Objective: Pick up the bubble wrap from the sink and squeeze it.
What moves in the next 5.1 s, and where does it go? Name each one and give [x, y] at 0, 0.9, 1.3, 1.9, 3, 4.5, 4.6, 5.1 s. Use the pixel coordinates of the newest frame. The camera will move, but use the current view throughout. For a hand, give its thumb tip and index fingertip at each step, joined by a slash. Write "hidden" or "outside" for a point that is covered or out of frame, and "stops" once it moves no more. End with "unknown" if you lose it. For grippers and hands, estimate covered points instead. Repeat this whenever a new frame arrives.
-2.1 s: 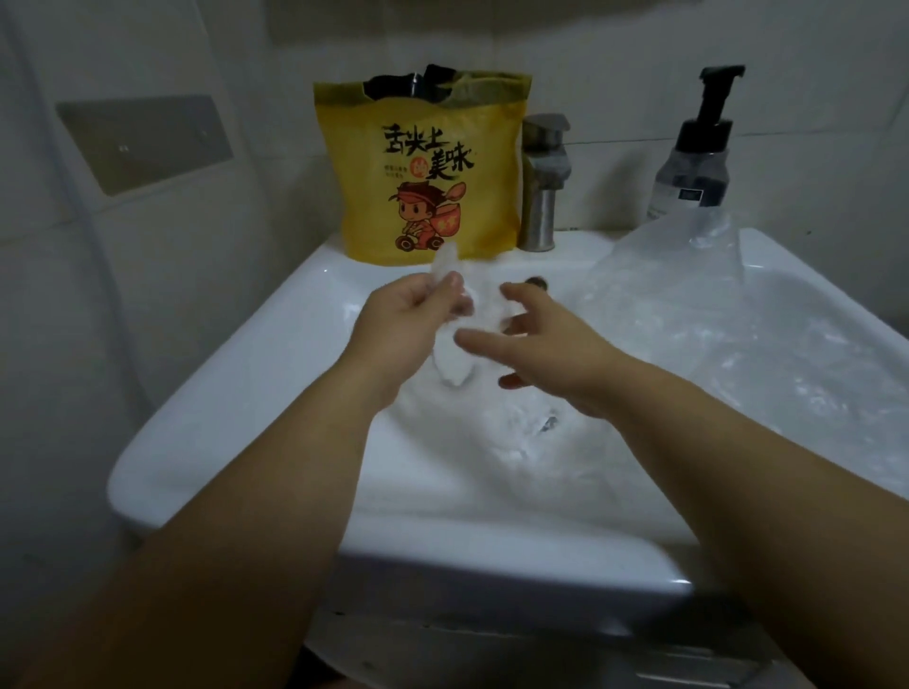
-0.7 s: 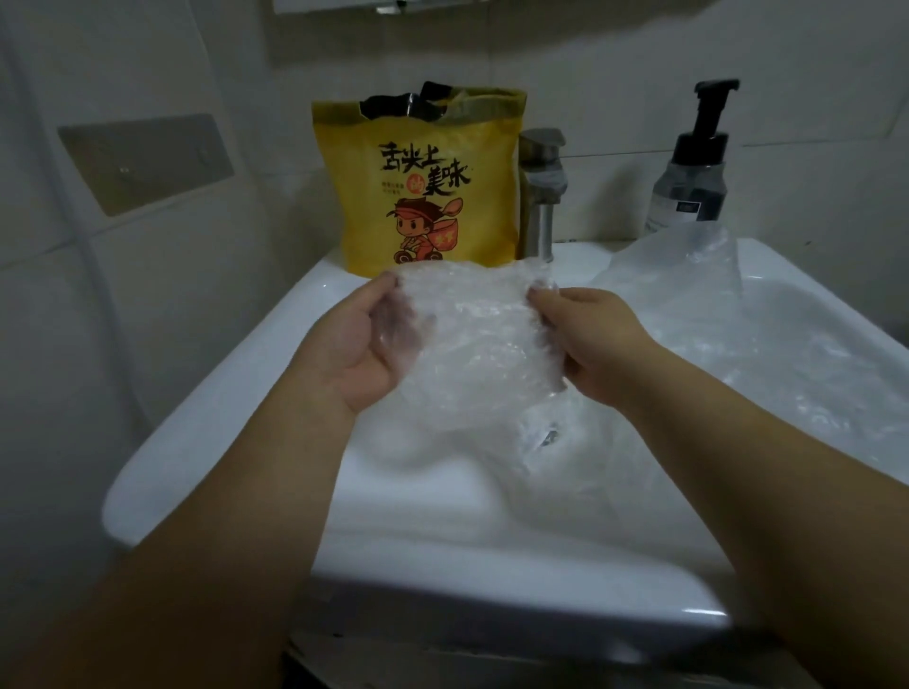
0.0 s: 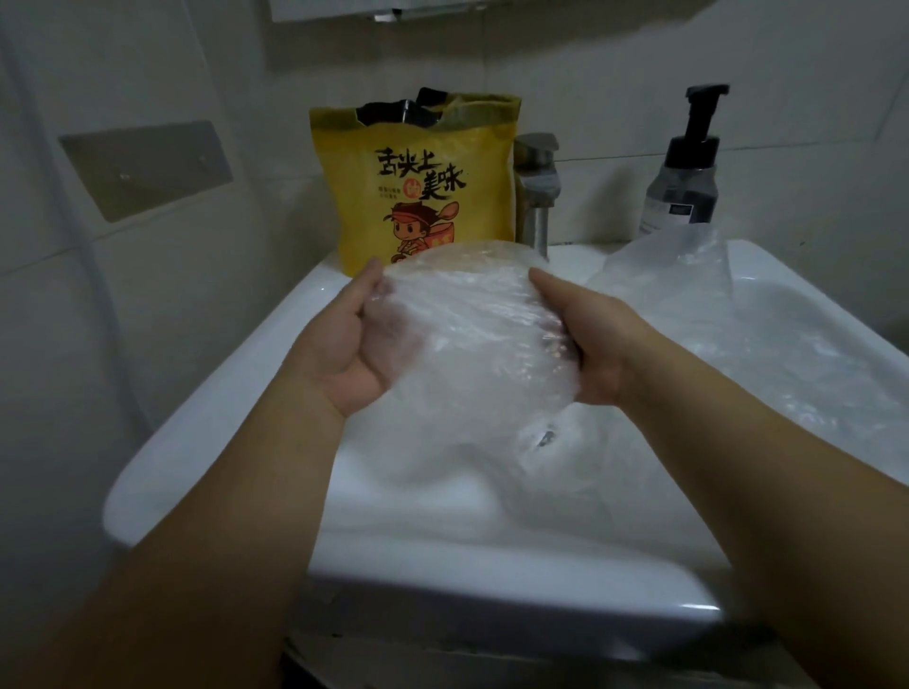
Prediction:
clear bubble wrap piece: [473, 338] [481, 335] [482, 314] [477, 308] [473, 302] [485, 342] [482, 348] [437, 335]
left hand: [392, 258]/[432, 267] [420, 304]/[417, 282] [426, 296]/[417, 295] [386, 269]/[348, 248] [501, 339]/[490, 314] [455, 301]/[465, 298] [462, 292]/[475, 297] [424, 331]/[429, 330]
right hand: [520, 275]/[501, 306] [534, 324]/[533, 272] [552, 276]/[544, 282] [541, 271]/[554, 257] [515, 248]/[471, 316] [494, 301]/[482, 293] [486, 303]/[480, 289] [440, 381]/[408, 334]

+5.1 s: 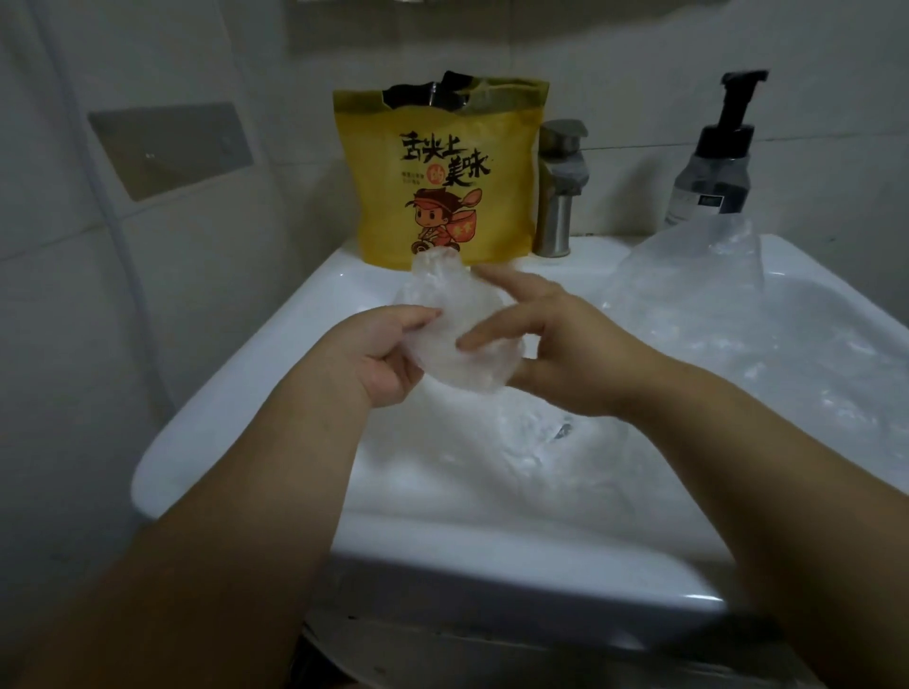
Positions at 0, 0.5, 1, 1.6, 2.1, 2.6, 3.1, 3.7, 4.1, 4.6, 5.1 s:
clear bubble wrap piece: [460, 321] [488, 311] [509, 330] [485, 293] [514, 305] [510, 310] [506, 318] [502, 316] [498, 291] [474, 274] [452, 291]
left hand: [445, 318]/[449, 318] [486, 327]/[501, 304] [497, 284]/[516, 298] [451, 284]/[462, 278] [471, 309]/[497, 293] [469, 314]/[480, 306] [491, 327]/[490, 313] [469, 316]/[486, 305] [466, 282]/[466, 281] [480, 254]/[479, 258] [442, 245]/[484, 279]
right hand: [465, 367]/[435, 318] [488, 298]/[484, 320] [488, 308]/[525, 265] [511, 300]/[496, 289] [554, 311]/[540, 293] [555, 263]/[511, 296] [527, 337]/[523, 313] [529, 313]/[534, 329] [529, 292]/[527, 310] [502, 295]/[492, 324] [478, 310]/[468, 337]

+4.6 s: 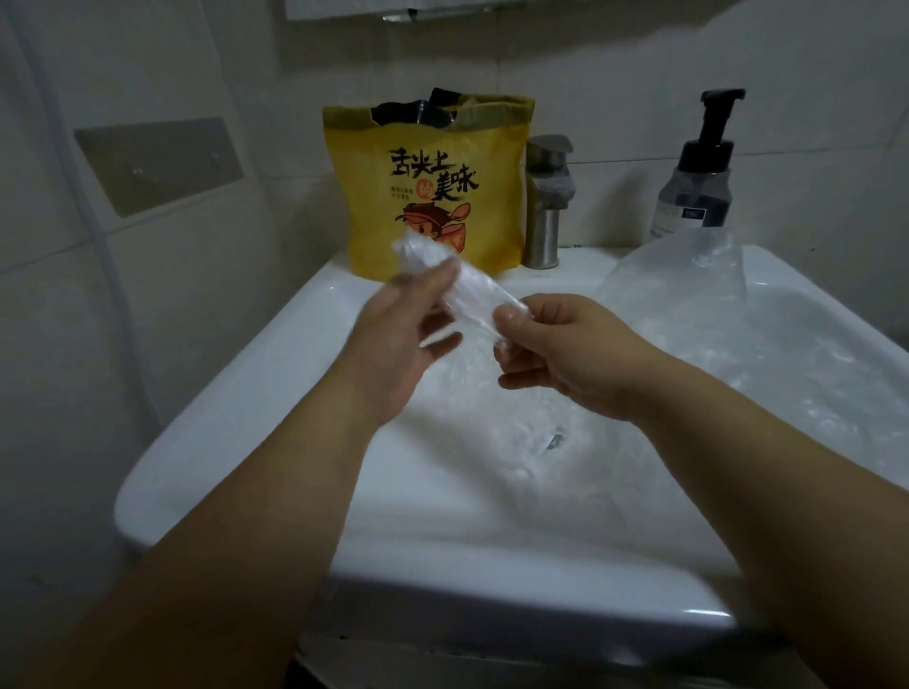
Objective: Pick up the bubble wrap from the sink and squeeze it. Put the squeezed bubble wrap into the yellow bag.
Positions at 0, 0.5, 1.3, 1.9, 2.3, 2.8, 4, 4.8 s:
clear bubble wrap piece: [463, 288] [442, 305] [495, 317] [495, 310] [492, 330] [438, 295] [430, 150] hidden
left hand: [469, 269]/[469, 272] [431, 259]/[474, 292] [452, 322]/[473, 316] [447, 317]/[464, 305] [467, 329]/[472, 315] [499, 292]/[529, 319] [384, 122]/[398, 145] [353, 89]/[355, 82]
right hand: [492, 309]/[482, 337] [467, 324]/[459, 350] [530, 313]/[525, 321] [535, 311]/[520, 295] [519, 335]/[521, 320] [476, 313]/[477, 346] [477, 154]/[479, 178] [419, 106]/[414, 114]

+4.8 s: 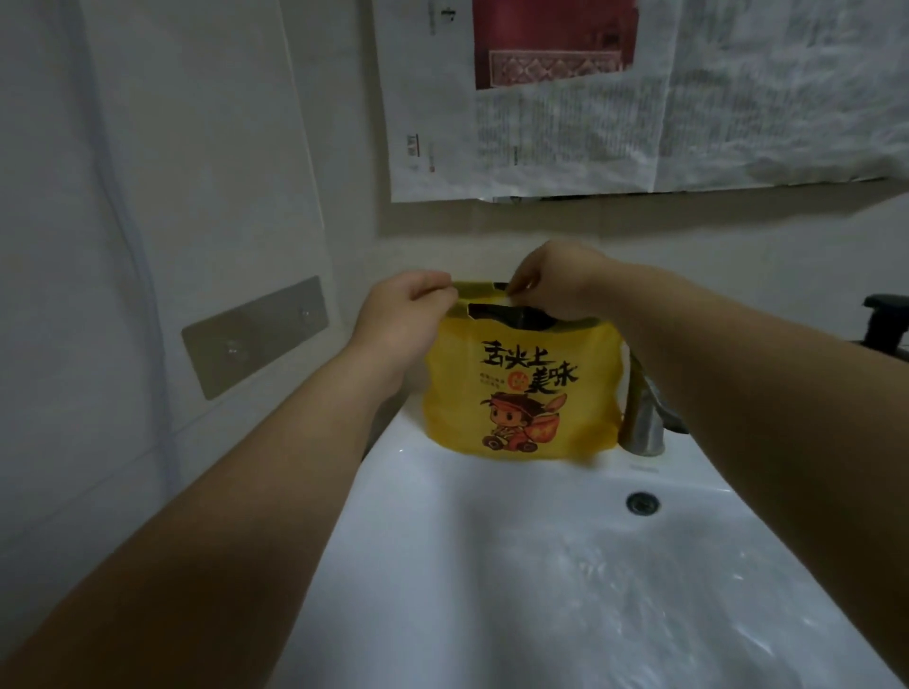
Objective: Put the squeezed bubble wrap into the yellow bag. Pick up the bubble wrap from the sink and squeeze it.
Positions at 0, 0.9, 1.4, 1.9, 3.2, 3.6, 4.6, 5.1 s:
clear bubble wrap piece: [596, 604] [596, 604] [586, 612] [576, 568] [548, 601] [599, 583] [552, 538] [581, 512]
left hand: [450, 284]/[452, 271] [571, 532]/[572, 515] [559, 613]/[548, 586] [542, 545]/[547, 569] [523, 543]/[527, 544] [519, 557]/[521, 575] [542, 524]/[533, 494] [493, 507]/[506, 497]
right hand: [516, 293]/[507, 293] [604, 561]/[605, 541] [641, 683]/[639, 668] [641, 551]/[634, 572] [575, 688]/[608, 536] [720, 560]/[716, 570] [626, 569]/[615, 595] [710, 525]/[689, 548]

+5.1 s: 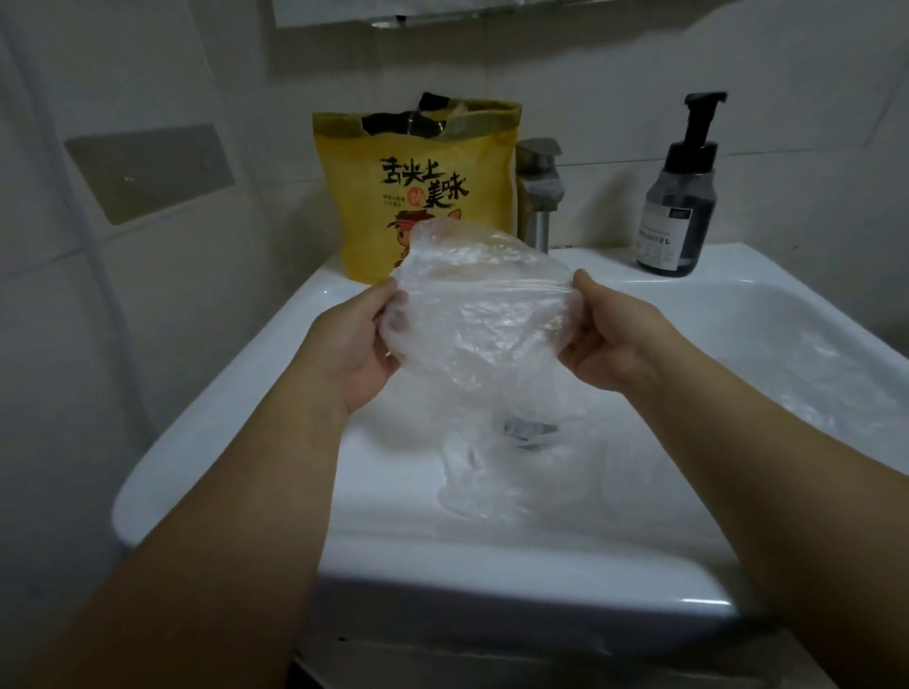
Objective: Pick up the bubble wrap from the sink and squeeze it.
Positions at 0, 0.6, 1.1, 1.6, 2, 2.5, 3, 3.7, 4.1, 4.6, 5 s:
clear bubble wrap piece: [480, 305] [474, 320] [470, 303] [484, 306] [460, 284] [442, 291] [439, 258] [396, 295] [412, 294] [425, 303] [459, 311]
left hand: [399, 285]/[413, 290] [422, 301]/[417, 273] [409, 269]/[406, 264] [446, 271]/[448, 289] [411, 294]/[405, 290] [397, 263]/[417, 272] [420, 271]/[423, 260] [378, 253]/[388, 250] [391, 280]/[386, 272] [424, 298]/[445, 295] [442, 359]/[470, 309]
right hand: [563, 270]/[547, 286] [533, 326]/[534, 277] [536, 270]/[529, 273] [553, 257]/[546, 257] [532, 286]/[527, 283] [486, 346]/[485, 353] [487, 321]/[485, 332] [470, 344]/[473, 354] [477, 295]/[469, 318] [443, 339]/[426, 337] [476, 289]/[479, 314]

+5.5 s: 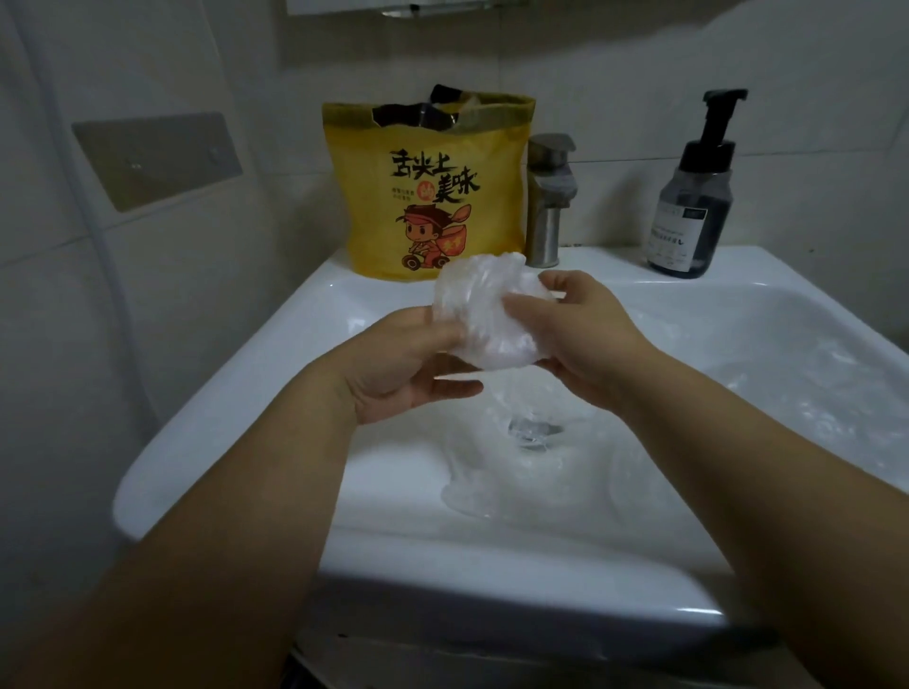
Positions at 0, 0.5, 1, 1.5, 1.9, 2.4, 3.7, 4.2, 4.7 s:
clear bubble wrap piece: [491, 310] [464, 321] [488, 290] [504, 322] [504, 322] [493, 328] [478, 295] [461, 280] [444, 306]
left hand: [492, 338]/[504, 322] [449, 289]/[462, 286] [451, 286]/[462, 272] [471, 328]/[479, 313] [452, 317]/[470, 319] [472, 335]/[472, 318] [447, 283]/[446, 259] [447, 229]/[454, 252] [428, 256]/[454, 273]
right hand: [498, 297]/[523, 278] [473, 293]/[484, 298] [512, 302]/[501, 277] [530, 308]/[532, 297] [535, 268]/[509, 306] [518, 329]/[504, 315] [515, 293]/[531, 296] [492, 313]/[484, 318] [480, 332]/[475, 333]

